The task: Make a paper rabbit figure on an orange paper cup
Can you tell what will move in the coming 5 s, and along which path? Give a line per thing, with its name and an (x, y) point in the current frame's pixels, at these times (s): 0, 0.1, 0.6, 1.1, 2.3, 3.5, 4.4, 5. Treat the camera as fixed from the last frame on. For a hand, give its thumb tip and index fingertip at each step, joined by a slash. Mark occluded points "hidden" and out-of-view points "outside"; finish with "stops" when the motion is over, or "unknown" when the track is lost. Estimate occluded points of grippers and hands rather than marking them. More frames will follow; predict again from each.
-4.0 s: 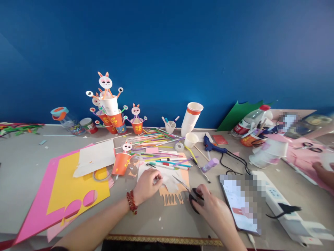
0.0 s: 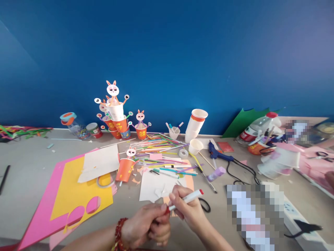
white marker with red end: (187, 199) (187, 199) (185, 184) (180, 182) (178, 184) stops
left hand: (166, 203)/(159, 220) (163, 203)/(154, 222) (166, 209)/(168, 204) stops
right hand: (169, 195)/(172, 209) (180, 188)/(183, 202) (172, 182)/(175, 184) (173, 185)/(174, 187) stops

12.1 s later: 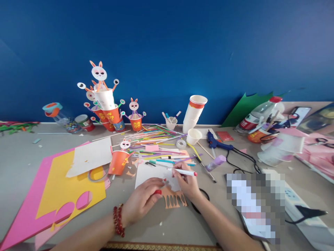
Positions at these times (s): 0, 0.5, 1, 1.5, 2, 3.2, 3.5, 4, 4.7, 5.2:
white marker with red end: (184, 172) (185, 171) (184, 171) (170, 183) stops
red marker cap: (158, 192) (150, 183) (151, 193) (151, 197) stops
left hand: (160, 196)/(165, 191) (151, 184)/(154, 185) (152, 196)/(156, 188) (151, 200)/(156, 190) stops
right hand: (174, 170)/(174, 173) (175, 169)/(175, 172) (173, 171)/(173, 172) (163, 182)/(165, 188) stops

